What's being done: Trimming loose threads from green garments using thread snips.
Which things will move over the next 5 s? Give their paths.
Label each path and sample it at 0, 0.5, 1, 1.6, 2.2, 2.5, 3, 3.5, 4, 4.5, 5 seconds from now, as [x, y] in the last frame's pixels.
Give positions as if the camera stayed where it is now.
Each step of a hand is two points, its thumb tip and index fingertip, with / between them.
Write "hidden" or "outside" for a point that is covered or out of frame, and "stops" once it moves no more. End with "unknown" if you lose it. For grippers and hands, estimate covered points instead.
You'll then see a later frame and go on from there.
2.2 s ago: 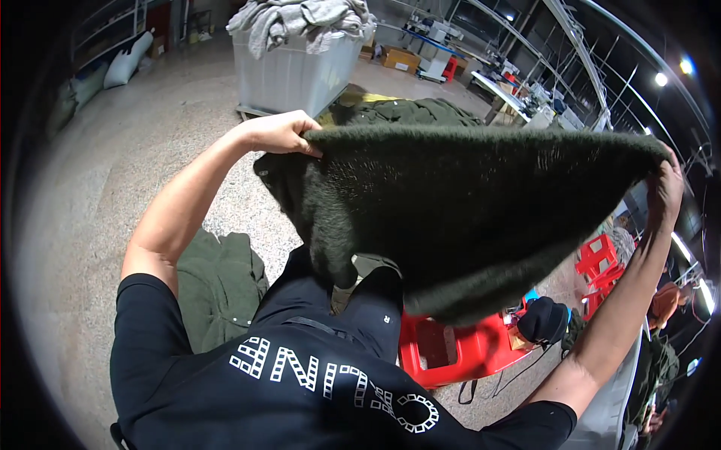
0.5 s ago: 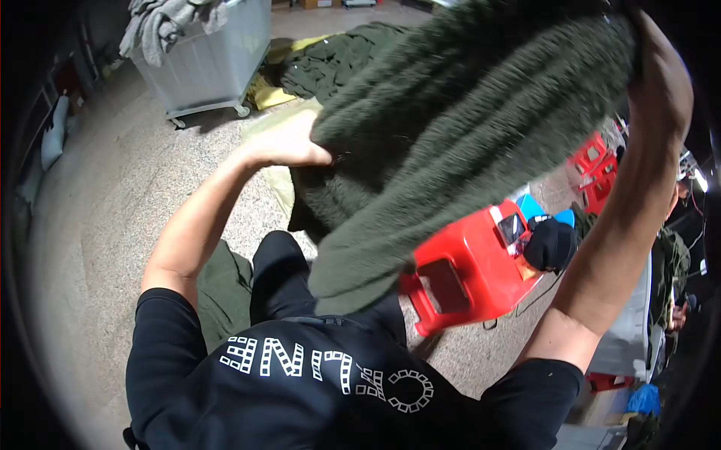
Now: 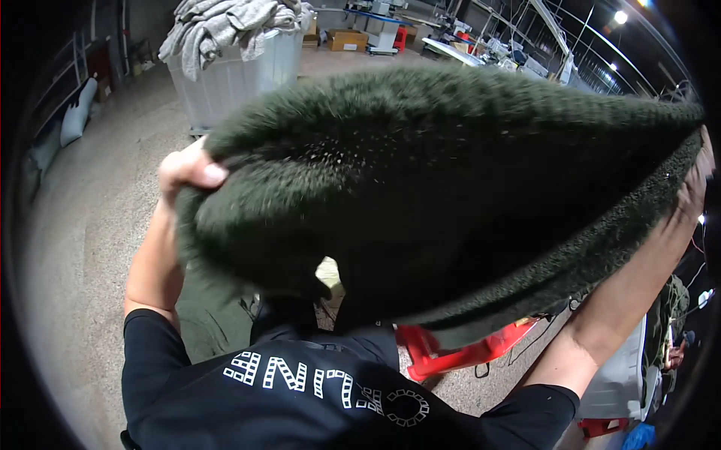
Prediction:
dark green knit cardigan: [434, 191] [273, 299] [297, 299] [305, 299] [307, 292] [307, 289] [302, 272] stops
left hand: [210, 180]/[289, 118] [329, 279]/[334, 267] [251, 292]/[251, 275] [273, 265]/[275, 262] [280, 288]/[289, 276] [278, 272]/[282, 266] [304, 285]/[306, 282] [301, 286]/[305, 279] [298, 292]/[300, 281] [295, 300]/[299, 289] [289, 292]/[296, 286]
right hand: [678, 121]/[665, 103] [354, 317]/[350, 306] [354, 267]/[354, 248] [353, 263]/[353, 260] [350, 284]/[349, 276] [343, 290]/[340, 281] [316, 301]/[308, 293] [318, 299]/[312, 292] [315, 301]/[308, 292] [314, 302]/[307, 288] [312, 299]/[307, 286]

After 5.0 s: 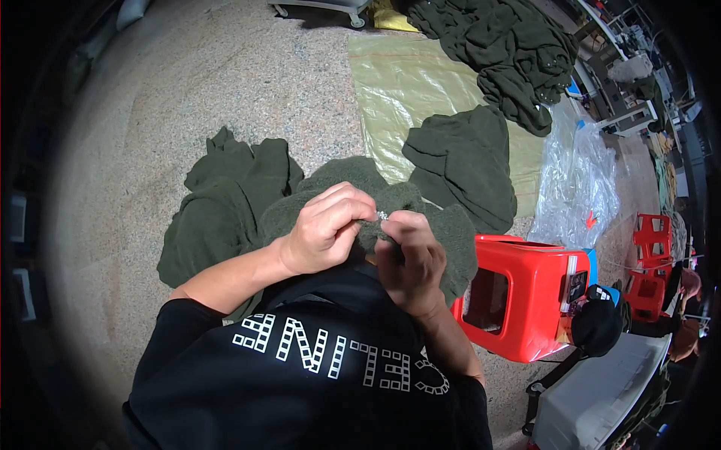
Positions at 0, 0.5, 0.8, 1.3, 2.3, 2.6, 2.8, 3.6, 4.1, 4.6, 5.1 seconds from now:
dark green knit cardigan: [383, 200] [377, 191] [381, 214] [382, 213] [383, 221] [379, 218] [378, 216] [396, 207] [397, 206] [392, 208] [377, 204]
left hand: [355, 220]/[370, 219] [366, 220]/[378, 215] [366, 188]/[374, 180] [336, 181]/[336, 180] [344, 196]/[354, 187] [352, 208]/[380, 202] [352, 230]/[387, 235] [392, 228]/[401, 220] [380, 237]/[387, 225] [362, 232]/[379, 237] [371, 245]/[382, 241]
right hand: [385, 241]/[387, 227] [392, 224]/[401, 211] [415, 228]/[417, 214] [489, 231]/[491, 208] [472, 228]/[475, 216] [453, 225]/[456, 216] [449, 221]/[450, 210] [404, 250]/[405, 235] [405, 251]/[404, 241] [396, 249]/[399, 240] [401, 242]/[406, 232]

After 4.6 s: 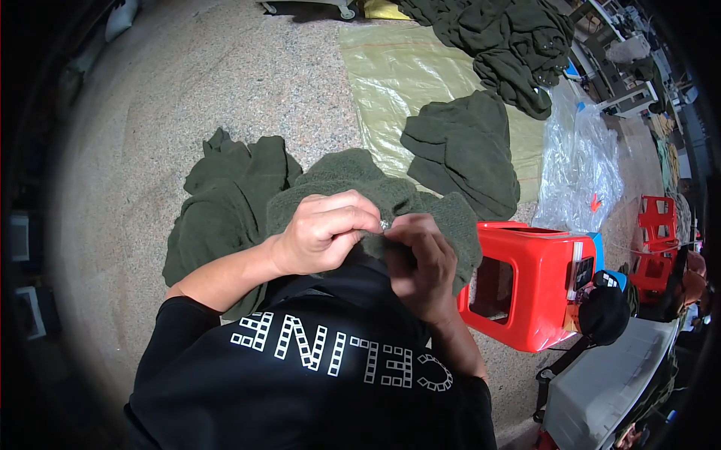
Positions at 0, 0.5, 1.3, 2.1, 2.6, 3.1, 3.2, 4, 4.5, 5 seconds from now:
dark green knit cardigan: [385, 202] [369, 200] [371, 215] [396, 218] [446, 230] [412, 212] [449, 230] [448, 245] stops
left hand: [356, 229]/[373, 233] [366, 241]/[376, 238] [326, 191]/[329, 186] [314, 192]/[339, 177] [385, 205]/[386, 202] [393, 233]/[400, 220] [382, 225]/[389, 208] [339, 225]/[350, 216] [343, 213]/[351, 214] [347, 203]/[361, 203]
right hand: [392, 244]/[393, 236] [397, 237]/[400, 228] [461, 227]/[462, 219] [435, 222]/[435, 208] [398, 243]/[394, 221] [404, 243]/[405, 232] [390, 242]/[393, 226] [368, 242]/[375, 229] [364, 234]/[369, 224] [374, 223]/[379, 217]

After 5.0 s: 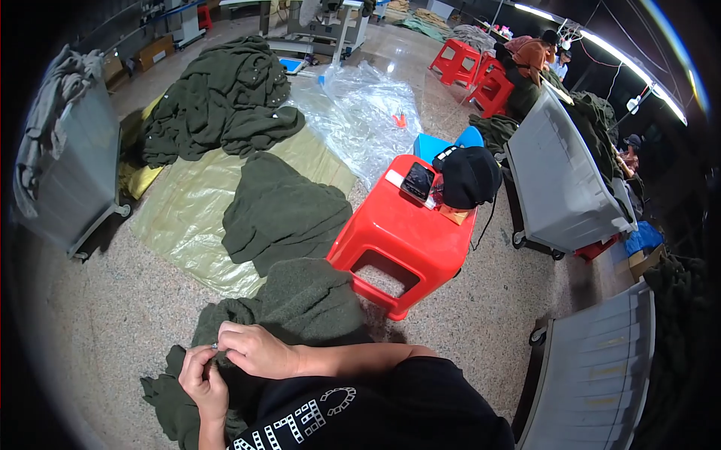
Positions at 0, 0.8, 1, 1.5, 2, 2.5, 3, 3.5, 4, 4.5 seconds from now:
dark green knit cardigan: [282, 309] [240, 313] [220, 344] [226, 349] [229, 348] [235, 341] [234, 341] [236, 345] stops
left hand: [209, 360]/[211, 354] [210, 351]/[207, 349] [209, 356]/[203, 356] [189, 362]/[184, 352] [192, 366]/[194, 354] [196, 357]/[201, 351] [194, 357]/[200, 347] [201, 359]/[206, 345] [205, 361]/[205, 347] [219, 404]/[221, 381]
right hand: [230, 355]/[226, 350] [241, 347]/[230, 341] [264, 327]/[250, 320] [307, 278]/[289, 264] [311, 269]/[300, 253] [315, 265]/[304, 251] [315, 264]/[305, 249] [312, 267]/[301, 252] [304, 273]/[292, 259] [291, 294]/[277, 286]

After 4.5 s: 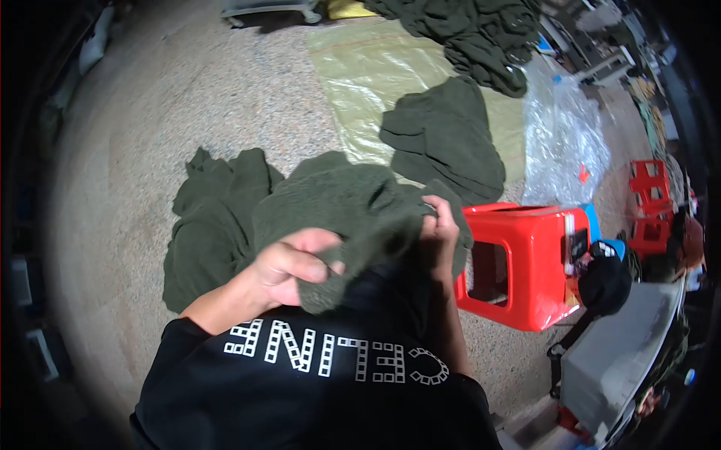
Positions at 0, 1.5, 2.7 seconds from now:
left hand: [304, 264]/[335, 246] [345, 237]/[362, 230] [359, 243]/[359, 244]
right hand: [435, 221]/[429, 203] [380, 245]/[373, 226] [372, 248]/[383, 235]

